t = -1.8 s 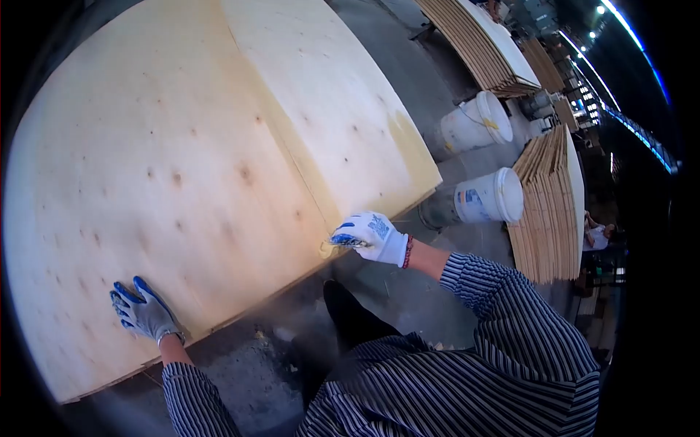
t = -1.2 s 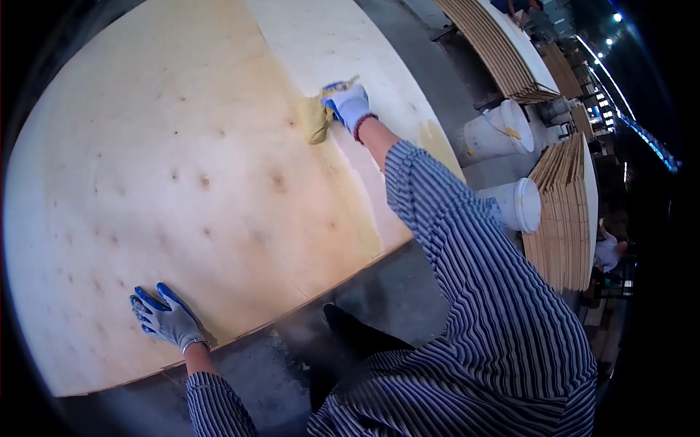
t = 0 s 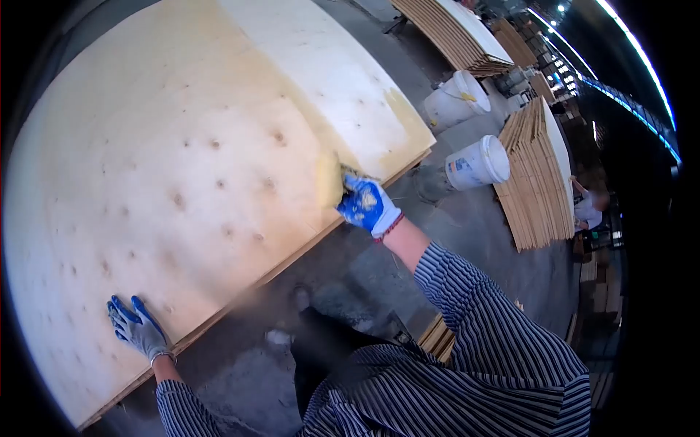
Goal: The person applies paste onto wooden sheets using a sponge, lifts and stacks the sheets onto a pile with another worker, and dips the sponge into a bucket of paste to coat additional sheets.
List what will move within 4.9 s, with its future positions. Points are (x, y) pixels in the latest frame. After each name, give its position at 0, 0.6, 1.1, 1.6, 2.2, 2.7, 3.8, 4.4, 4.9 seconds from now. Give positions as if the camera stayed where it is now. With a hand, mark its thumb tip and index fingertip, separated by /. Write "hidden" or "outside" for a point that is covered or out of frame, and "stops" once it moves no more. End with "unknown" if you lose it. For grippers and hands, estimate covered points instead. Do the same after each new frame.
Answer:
paste-covered scraper: (340, 180) (288, 239) (212, 182) (216, 307) (147, 284) (133, 324) (58, 196) (87, 347) (72, 370)
left hand: (134, 298)/(113, 294) (133, 300)/(111, 298) (133, 299)/(110, 298) (119, 311)/(99, 300) (83, 354)/(71, 353) (82, 354)/(71, 354) unknown
right hand: (342, 176)/(331, 169) (300, 234)/(287, 227) (212, 179)/(214, 174) (223, 306)/(217, 289) (149, 284)/(144, 278) (131, 322)/(129, 308) (52, 187)/(57, 182) (91, 347)/(85, 344) (76, 376)/(71, 365)

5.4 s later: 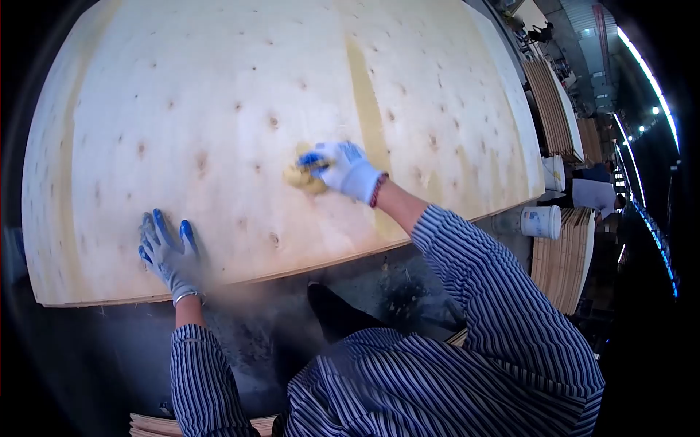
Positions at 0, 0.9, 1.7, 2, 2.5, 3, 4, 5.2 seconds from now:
paste-covered scraper: (304, 172) (245, 170) (154, 181) (133, 200) (135, 286) (116, 292) hidden hidden
left hand: (181, 225)/(153, 211) (122, 249)/(101, 234) (81, 253)/(67, 245) (80, 253)/(66, 244) (73, 266)/(63, 255) (111, 415)/(105, 411) outside outside
right hand: (317, 168)/(307, 165) (246, 167)/(250, 161) (155, 169)/(156, 164) (133, 199)/(131, 195) (139, 291)/(134, 275) (114, 297)/(112, 283) unknown

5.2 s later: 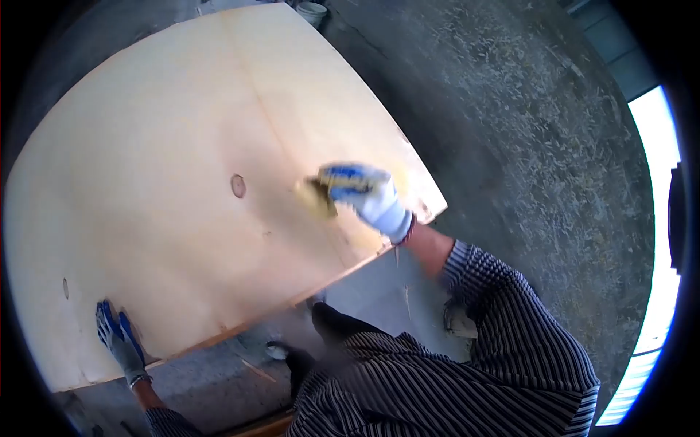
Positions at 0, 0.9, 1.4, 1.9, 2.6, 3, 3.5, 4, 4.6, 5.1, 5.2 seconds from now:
paste-covered scraper: (323, 190) (263, 105) (341, 267) (261, 177) (252, 295) (182, 307) (137, 359) (47, 209) (55, 294) (79, 378) (59, 351)
left hand: (121, 315)/(106, 301) (116, 315)/(100, 302) (116, 314)/(100, 303) (117, 314)/(100, 304) (119, 315)/(101, 305) (102, 393)/(90, 382) (91, 413)/(82, 406) unknown
right hand: (337, 194)/(327, 176) (267, 108)/(263, 102) (355, 271)/(343, 264) (265, 174)/(259, 163) (262, 294)/(250, 288) (181, 310)/(176, 294) (134, 358)/(130, 343) (45, 208)/(46, 202) (57, 296)/(56, 291) (82, 382)/(75, 373) (58, 352)/(54, 340)

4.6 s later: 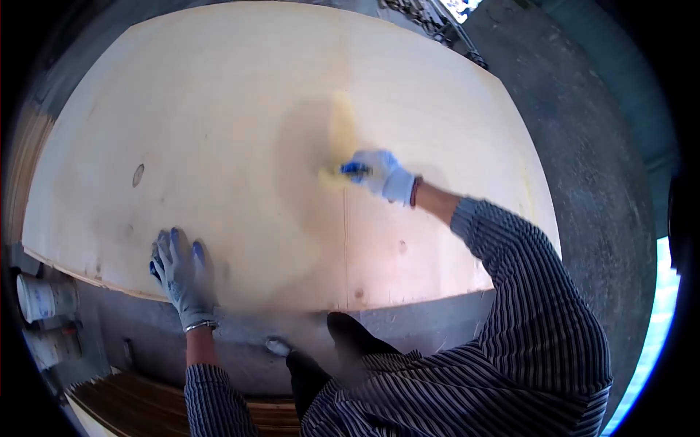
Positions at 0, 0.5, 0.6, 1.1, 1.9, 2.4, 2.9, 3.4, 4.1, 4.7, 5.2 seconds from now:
paste-covered scraper: (340, 173) (359, 289) (367, 240) (349, 167) (208, 307) (189, 187) (142, 270) (121, 244) (103, 93) (77, 147) (51, 265)
left hand: (193, 247)/(173, 230) (194, 251)/(179, 236) (188, 258)/(177, 242) (148, 350)/(140, 338) (100, 356)/(96, 346) (85, 364)/(81, 355) (75, 332)/(72, 323) (52, 331)/(50, 324) (28, 222)/(27, 218) stops
right hand: (352, 177)/(346, 171) (369, 294)/(357, 280) (376, 240)/(369, 223) (352, 172)/(348, 162) (211, 305)/(215, 291) (187, 188)/(188, 183) (145, 278)/(142, 259) (118, 249)/(123, 234) (102, 89)/(106, 87) (78, 151)/(78, 147) (52, 274)/(51, 264)

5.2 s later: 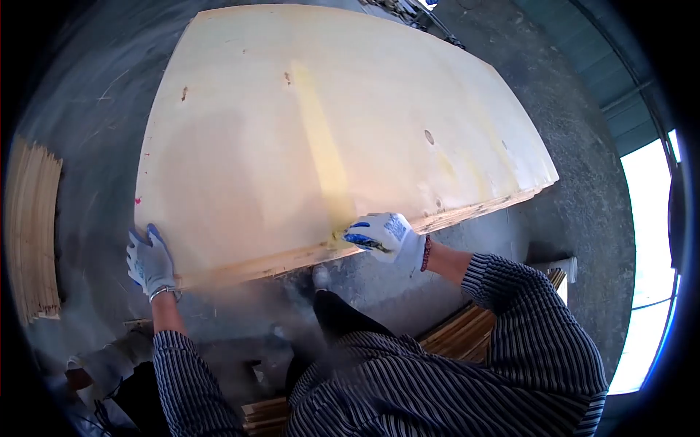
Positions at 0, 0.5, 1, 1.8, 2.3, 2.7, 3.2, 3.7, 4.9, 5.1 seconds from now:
paste-covered scraper: (348, 237) (305, 61) (278, 79) (173, 116) (179, 285) (163, 185) (155, 291) (168, 163) (84, 383) (88, 394)
left hand: (150, 227)/(131, 231) (146, 233)/(135, 228) (148, 236)/(136, 229) (147, 235)/(133, 228) (129, 252)/(132, 242) (116, 357)/(117, 349) (126, 367)/(129, 361) (120, 382)/(123, 376) (122, 416)/(124, 409) (122, 417)/(123, 410)
right hand: (364, 244)/(348, 234) (311, 57)/(308, 53) (273, 81)/(277, 76) (174, 120)/(172, 119) (188, 283)/(172, 274) (159, 178)/(164, 175) (163, 284)/(151, 281) (165, 160)/(168, 155) (80, 379)/(78, 374) (90, 397)/(85, 387)

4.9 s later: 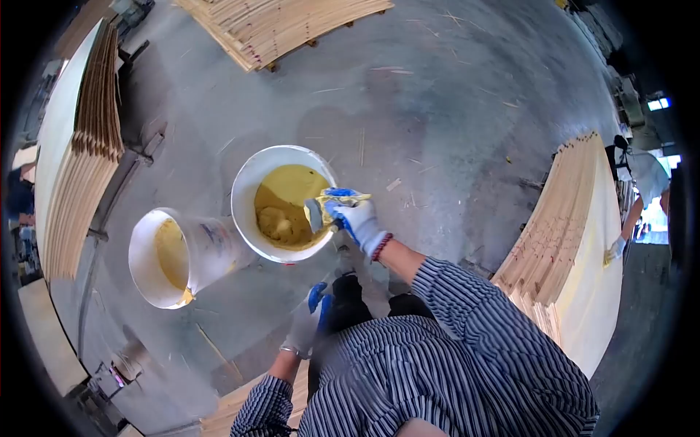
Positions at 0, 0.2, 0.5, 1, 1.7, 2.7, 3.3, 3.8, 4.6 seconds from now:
paste-covered scraper: (320, 211) (292, 217) (385, 233) (502, 344) (528, 345) (534, 297) (529, 327) (571, 321) hidden
large plywood sheet: (596, 279) (596, 279) (596, 279) (596, 279) (596, 279) (582, 313) (577, 322) (580, 314) (573, 318)
left hand: (327, 298)/(324, 286) (324, 299)/(323, 287) (346, 287)/(348, 275) (505, 281)/(508, 270) (543, 301)/(548, 301) (547, 290)/(545, 299) (535, 319)/(534, 326) (570, 320)/(570, 331) (624, 375)/(619, 385)
right hand: (328, 203)/(326, 192) (297, 227)/(295, 204) (383, 251)/(381, 235) (507, 343)/(504, 337) (528, 351)/(532, 340) (534, 302)/(537, 294) (525, 336)/(529, 329) (529, 340)/(520, 340) (528, 337)/(522, 336)

